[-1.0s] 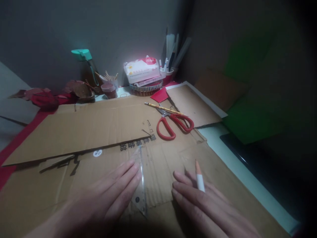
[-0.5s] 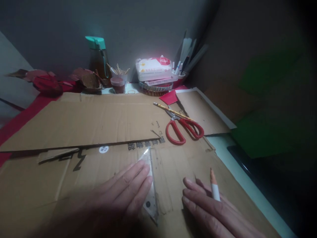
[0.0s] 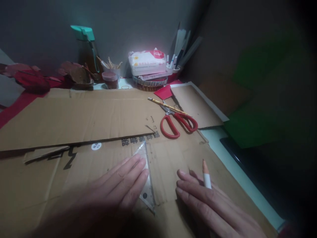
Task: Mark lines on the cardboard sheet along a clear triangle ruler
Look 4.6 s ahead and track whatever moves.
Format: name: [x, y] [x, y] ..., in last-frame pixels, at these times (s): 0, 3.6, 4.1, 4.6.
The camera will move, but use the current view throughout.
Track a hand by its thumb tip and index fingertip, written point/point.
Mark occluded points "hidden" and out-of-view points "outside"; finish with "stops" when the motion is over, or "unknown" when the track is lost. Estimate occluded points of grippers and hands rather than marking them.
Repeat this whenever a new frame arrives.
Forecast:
white marker pen with purple band: [207, 180] [190, 161] [213, 198] [221, 212]
right hand: [193, 225]/[178, 194] [174, 156]/[171, 167] [185, 184]/[183, 206] [190, 197]/[190, 220]

